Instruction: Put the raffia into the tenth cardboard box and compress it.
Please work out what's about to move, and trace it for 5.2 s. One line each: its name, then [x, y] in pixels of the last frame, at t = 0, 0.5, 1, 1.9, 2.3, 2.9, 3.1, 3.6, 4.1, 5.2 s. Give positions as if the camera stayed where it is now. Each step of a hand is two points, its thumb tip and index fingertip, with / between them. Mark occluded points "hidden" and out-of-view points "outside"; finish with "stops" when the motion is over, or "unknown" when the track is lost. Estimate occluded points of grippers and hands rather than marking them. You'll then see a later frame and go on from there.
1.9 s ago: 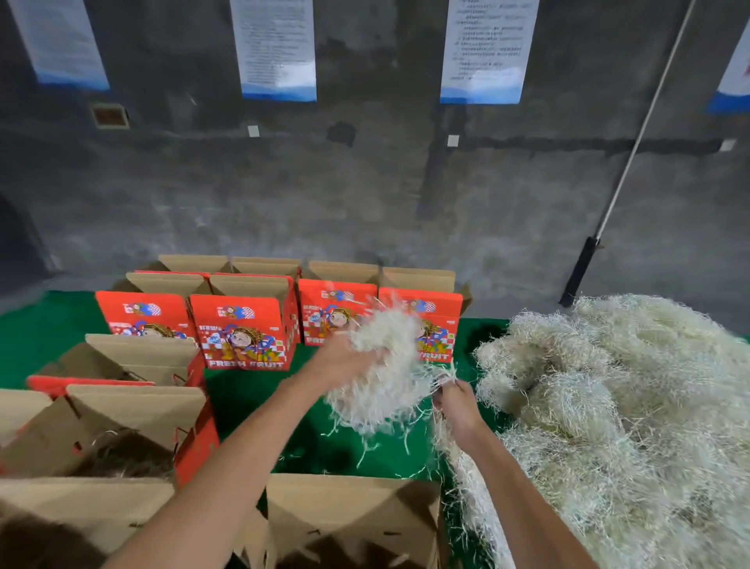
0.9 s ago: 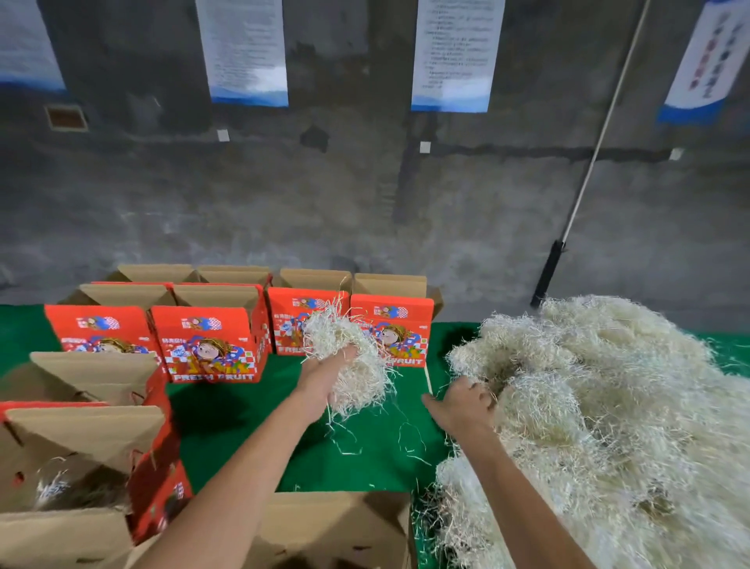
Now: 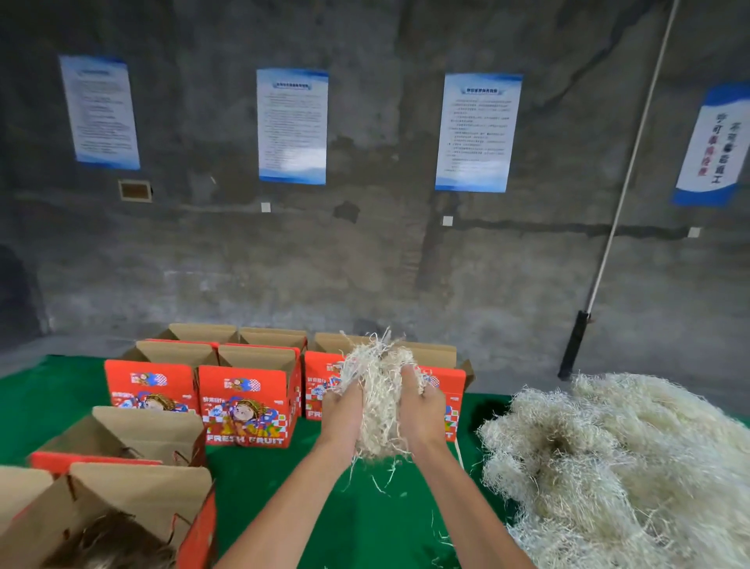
bunch of pale raffia: [379, 397] [366, 409] [378, 400] [372, 399] [375, 419] [372, 430] [372, 421] [370, 443] [370, 430] [360, 405]
left hand: [360, 390]/[354, 394] [327, 383]/[313, 395] [337, 380]/[342, 385] [330, 354]/[333, 377] [335, 354]/[338, 388] [288, 352]/[304, 390] [326, 356]/[330, 372] [368, 360]/[374, 373] [338, 356]/[333, 378] [324, 348]/[335, 368]
right hand: [406, 363]/[412, 400] [404, 375]/[416, 402] [441, 363]/[423, 377] [423, 360]/[421, 395] [431, 357]/[422, 393] [471, 359]/[461, 398] [419, 359]/[404, 384] [379, 355]/[379, 379] [417, 365]/[416, 391] [381, 394]/[386, 395]

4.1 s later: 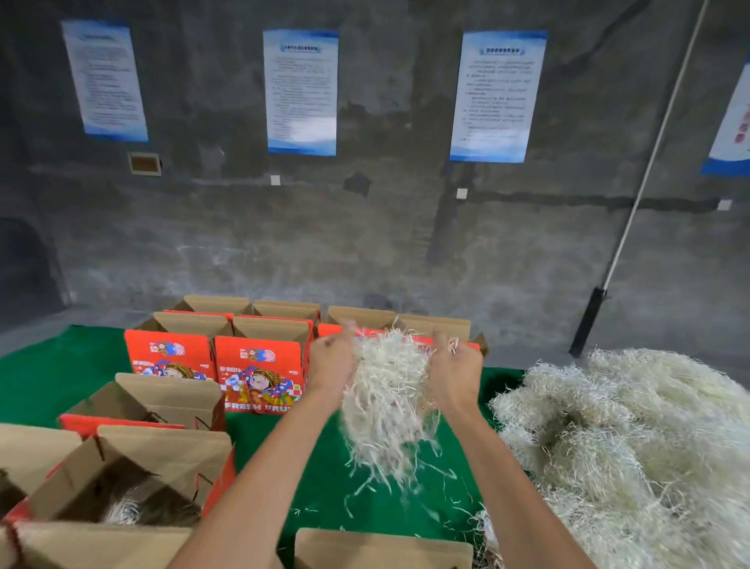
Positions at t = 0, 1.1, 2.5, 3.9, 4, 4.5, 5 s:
bunch of pale raffia: [387, 399] [376, 375] [376, 399] [365, 513] [367, 521] outside outside
left hand: [355, 326]/[349, 348] [341, 318]/[351, 338] [300, 365]/[305, 369] [307, 444]/[289, 482] [332, 442]/[324, 474] [393, 529]/[376, 510] [383, 558]/outside
right hand: [434, 335]/[433, 361] [399, 364]/[402, 366] [476, 365]/[462, 391] [422, 436]/[426, 475] [415, 439]/[407, 488] [397, 509]/[383, 522] [385, 566]/outside

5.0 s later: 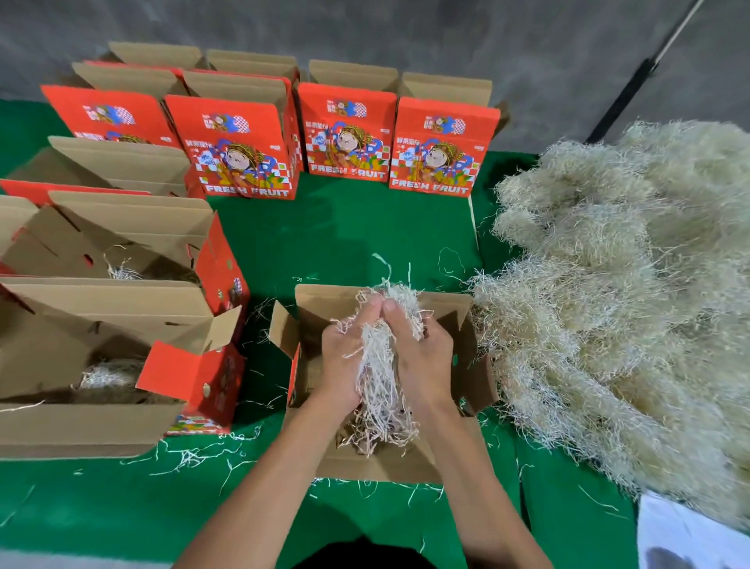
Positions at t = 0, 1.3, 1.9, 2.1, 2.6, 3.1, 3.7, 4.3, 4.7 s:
bunch of pale raffia: [381, 370] [383, 376] [388, 373] [382, 364] [368, 372] [370, 392] [367, 400] [372, 392] [367, 396]
left hand: [386, 300]/[386, 317] [371, 320]/[380, 317] [365, 312]/[357, 336] [332, 311]/[322, 325] [321, 317]/[317, 348] [350, 374]/[363, 368] [334, 384]/[336, 372] [341, 391]/[336, 387] [329, 396]/[332, 378]
right hand: [389, 305]/[383, 320] [423, 306]/[410, 333] [418, 315]/[407, 335] [457, 305]/[448, 338] [419, 346]/[424, 351] [378, 366]/[370, 367] [392, 389]/[392, 378] [353, 400]/[352, 398] [374, 416]/[379, 417]

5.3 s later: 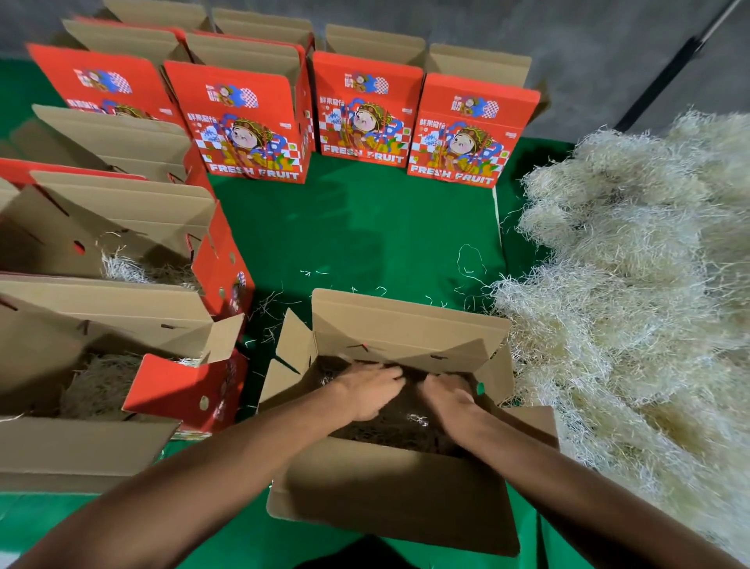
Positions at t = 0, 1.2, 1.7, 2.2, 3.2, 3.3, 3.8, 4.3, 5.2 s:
bunch of pale raffia: [393, 422] [392, 406] [402, 412] [396, 405] [394, 408] [396, 406] [400, 405] [430, 347] [430, 347]
red cardboard fruit box: [398, 420] [398, 420] [398, 420] [398, 420] [398, 420] [398, 420] [398, 420] [418, 345] [404, 336]
left hand: [371, 394]/[397, 375] [343, 409]/[343, 402] [360, 405]/[365, 397] [343, 404]/[355, 376] [342, 400]/[350, 379] [341, 400]/[351, 372] [343, 401]/[354, 382] [389, 320]/[387, 296] [412, 318]/[415, 258]
right hand: [427, 400]/[423, 398] [419, 425]/[415, 419] [425, 402]/[420, 398] [430, 401]/[427, 395] [429, 417]/[429, 407] [433, 422]/[436, 386] [435, 433]/[431, 406] [442, 324]/[445, 311] [499, 308]/[493, 327]

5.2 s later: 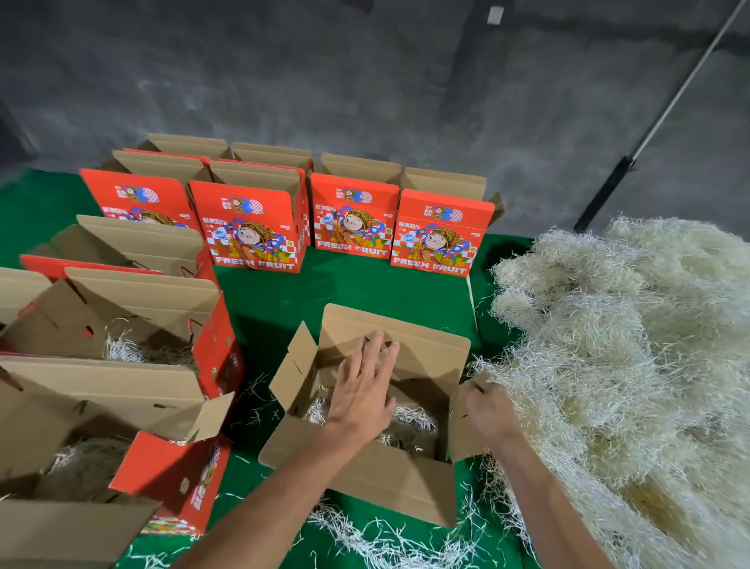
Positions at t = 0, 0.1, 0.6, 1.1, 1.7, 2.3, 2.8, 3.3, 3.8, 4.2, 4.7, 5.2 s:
red cardboard fruit box: [377, 411] [368, 397] [363, 329] [319, 296] [260, 280] [188, 264] [139, 251] [110, 248] [96, 245] [114, 246] stops
red cardboard fruit box: [251, 221] [251, 221] [251, 221] [251, 221] [251, 221] [251, 221] [251, 221] [251, 221] [251, 221] [253, 216] [256, 227] [295, 264]
red cardboard fruit box: [123, 249] [123, 249] [123, 249] [123, 249] [123, 249] [44, 247] outside outside outside outside outside hidden
left hand: [391, 396]/[392, 340] [388, 392]/[386, 338] [374, 412]/[371, 356] [329, 310]/[325, 310] [275, 286]/[273, 285] [239, 279]/[235, 274] [215, 270]/[210, 262] [191, 264]/[184, 256] [177, 246]/[171, 239] [218, 205]/[226, 190] [250, 205]/[262, 186] [307, 225]/[314, 230]
right hand: [469, 386]/[464, 404] [461, 378]/[457, 395] [442, 321]/[441, 335] [392, 286]/[392, 296] [331, 263]/[330, 271] [272, 258]/[271, 267] [229, 266]/[220, 264] [197, 255]/[184, 257] [181, 247]/[176, 250] [246, 203]/[249, 195] [286, 206]/[284, 197] [343, 239]/[341, 238]

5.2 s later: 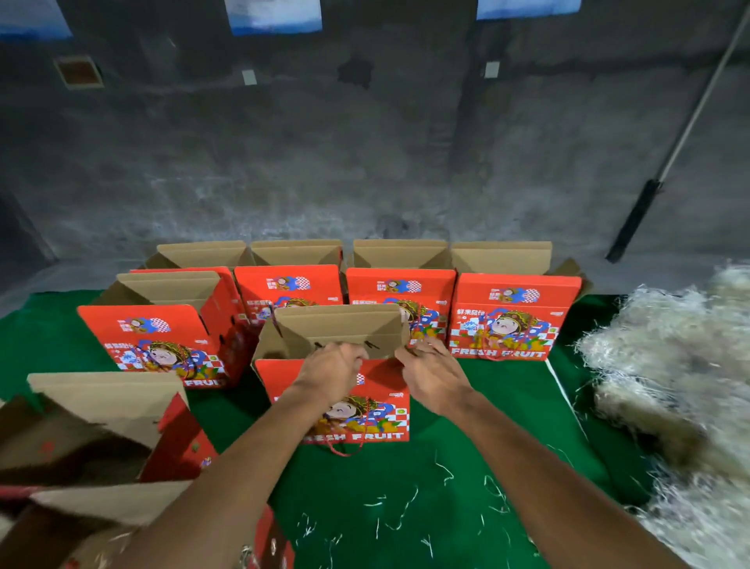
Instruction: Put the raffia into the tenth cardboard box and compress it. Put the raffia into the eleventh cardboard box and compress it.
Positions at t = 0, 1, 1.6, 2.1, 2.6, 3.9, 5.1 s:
red cardboard fruit box: [336, 381] outside outside outside stops
bunch of pale raffia: hidden hidden hidden hidden outside outside [491, 360]
left hand: [360, 353]/[366, 355] outside outside outside outside outside [454, 375]/[476, 364]
right hand: [408, 365]/[403, 360] outside outside outside outside outside outside

